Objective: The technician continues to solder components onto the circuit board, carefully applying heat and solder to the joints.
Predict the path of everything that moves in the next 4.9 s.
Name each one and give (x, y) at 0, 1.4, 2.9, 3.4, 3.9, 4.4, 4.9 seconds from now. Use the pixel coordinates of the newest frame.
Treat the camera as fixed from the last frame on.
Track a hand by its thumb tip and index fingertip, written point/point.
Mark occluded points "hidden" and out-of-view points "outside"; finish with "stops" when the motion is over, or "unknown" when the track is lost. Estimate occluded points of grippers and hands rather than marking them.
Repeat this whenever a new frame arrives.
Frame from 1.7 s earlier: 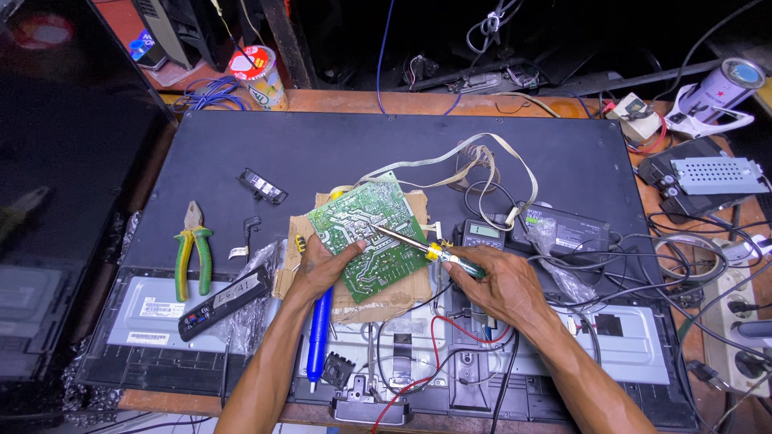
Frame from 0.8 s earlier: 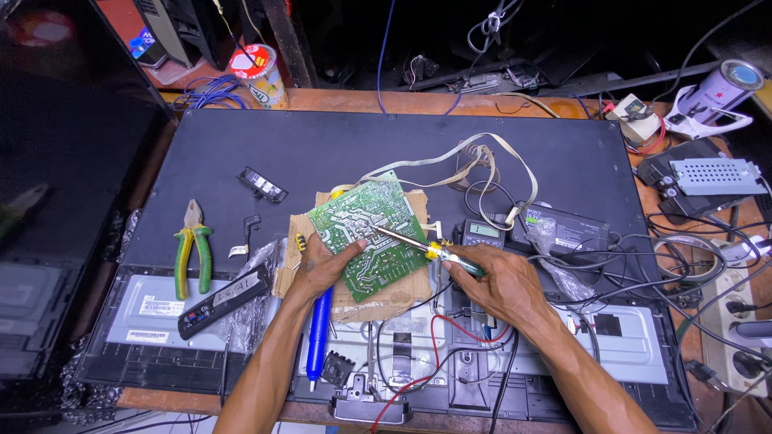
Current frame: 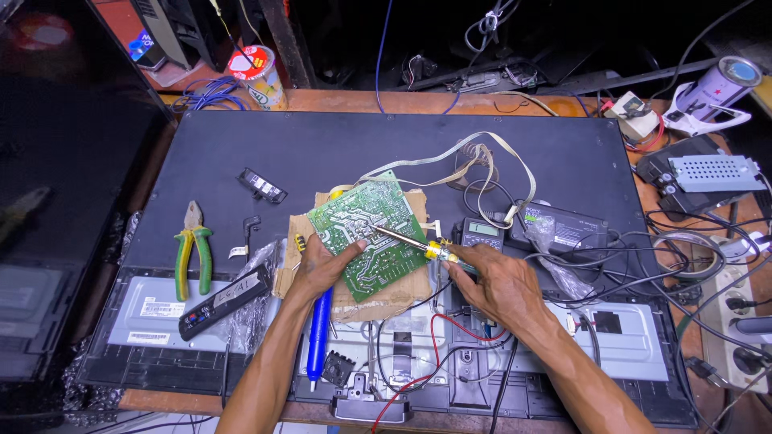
yellow and green soldering iron: (434, 251) (442, 247) (443, 253) (431, 258) (430, 257) (454, 249) (450, 247)
right hand: (451, 264)/(447, 249) (459, 262)/(457, 247) (460, 267)/(456, 254) (447, 274)/(445, 259) (447, 275)/(444, 258) (470, 264)/(469, 251) (466, 264)/(463, 251)

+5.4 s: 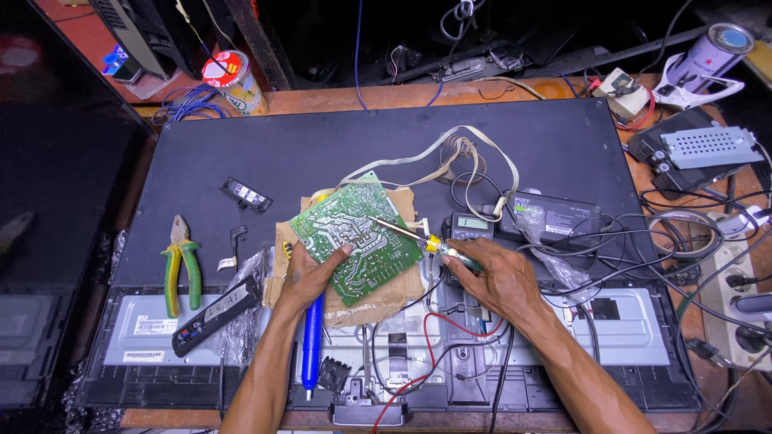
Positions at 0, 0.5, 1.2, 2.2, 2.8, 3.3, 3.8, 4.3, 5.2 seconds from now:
yellow and green soldering iron: (433, 245) (435, 243) (434, 244) (439, 238) (440, 219) (442, 224) (440, 226) (440, 224) (437, 232)
right hand: (449, 258)/(445, 245) (453, 258)/(450, 244) (452, 259)/(449, 246) (457, 246)/(453, 234) (459, 225)/(457, 216) (462, 232)/(458, 223) (462, 235)/(457, 225) (460, 233)/(457, 222) (457, 241)/(452, 230)

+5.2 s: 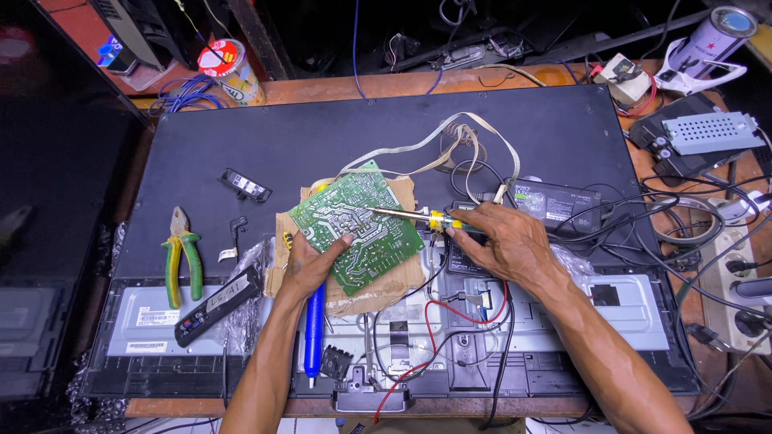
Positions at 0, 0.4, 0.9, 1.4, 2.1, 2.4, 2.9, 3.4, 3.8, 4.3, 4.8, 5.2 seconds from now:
yellow and green soldering iron: (437, 219) (435, 223) (431, 223) (425, 228) (420, 237) (412, 257) (404, 263) (413, 258) (418, 245) (422, 208) (417, 198) (421, 205)
right hand: (458, 229)/(452, 217) (455, 233)/(449, 221) (452, 231)/(446, 220) (446, 238)/(442, 225) (441, 250)/(435, 236) (429, 275)/(425, 259) (415, 286)/(415, 270) (426, 275)/(423, 258) (436, 262)/(430, 251) (441, 214)/(438, 203) (437, 197)/(432, 188) (445, 206)/(433, 193)

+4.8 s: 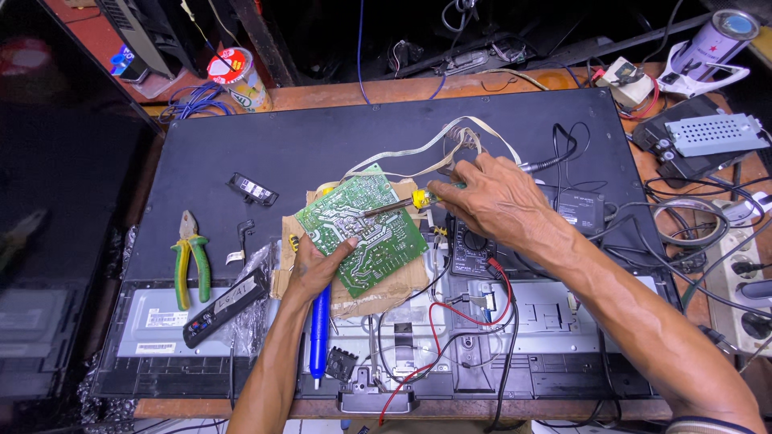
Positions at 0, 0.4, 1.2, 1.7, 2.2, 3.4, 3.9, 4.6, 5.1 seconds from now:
green circuit board: (362, 230) (361, 231) (360, 231) (361, 228) (360, 228) (368, 255) (357, 258) (358, 267) (363, 267)
yellow and green soldering iron: (421, 199) (424, 205) (432, 209) (460, 214) (456, 227) (467, 245) (456, 272) (464, 266) (463, 262)
left hand: (331, 257)/(324, 245) (333, 257)/(326, 248) (332, 258)/(326, 248) (338, 247)/(329, 238) (350, 236)/(341, 225) (320, 245)/(338, 247) (322, 222)/(320, 233) (351, 229)/(327, 230) (352, 231)/(333, 236)
right hand: (440, 198)/(435, 189) (448, 207)/(436, 194) (452, 215)/(445, 204) (480, 221)/(474, 209) (476, 233)/(472, 223) (482, 262)/(472, 244) (474, 288)/(464, 273) (482, 279)/(477, 265) (480, 277)/(478, 262)

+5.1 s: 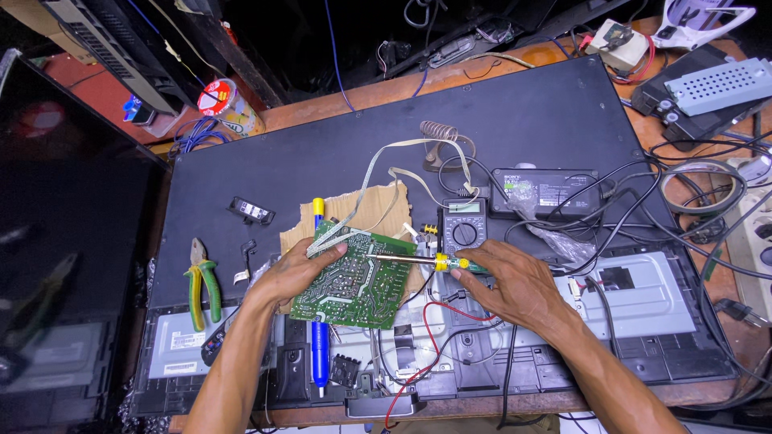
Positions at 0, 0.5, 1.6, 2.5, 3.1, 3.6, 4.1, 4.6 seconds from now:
yellow and green soldering iron: (443, 262) (444, 263) (443, 261) (427, 250) (420, 242) (428, 248) (418, 269) (421, 270)
left hand: (335, 242)/(323, 248) (338, 249)/(328, 255) (337, 259)/(324, 254) (345, 247)/(343, 241) (331, 242)/(328, 236) (324, 236)/(325, 234) (321, 232)/(338, 219) (324, 214)/(332, 211)
right hand: (460, 275)/(458, 259) (461, 273)/(458, 258) (460, 271)/(457, 256) (444, 255)/(441, 245) (437, 247)/(432, 234) (444, 257)/(443, 244) (432, 281)/(432, 268) (437, 281)/(434, 267)

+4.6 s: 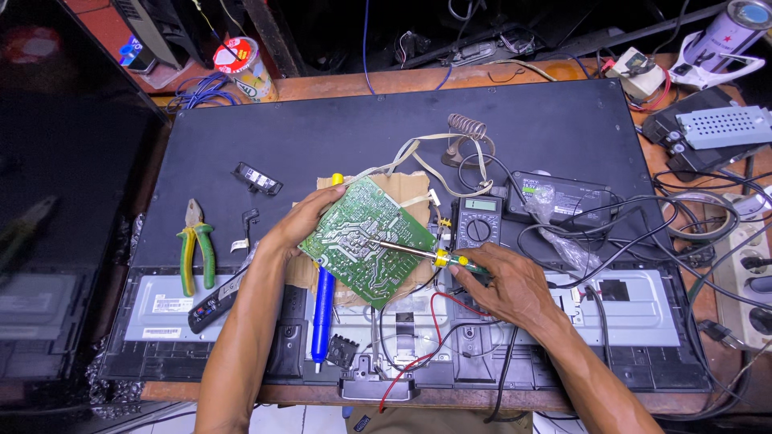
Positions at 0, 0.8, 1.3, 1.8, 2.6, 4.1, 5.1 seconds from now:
yellow and green soldering iron: (443, 258) (436, 254) (434, 243) (432, 241) (432, 244) (421, 203) (436, 230)
right hand: (459, 270)/(456, 257) (452, 265)/(448, 255) (451, 252)/(447, 239) (451, 251)/(447, 235) (451, 253)/(448, 236) (441, 202)/(449, 194) (455, 239)/(456, 227)

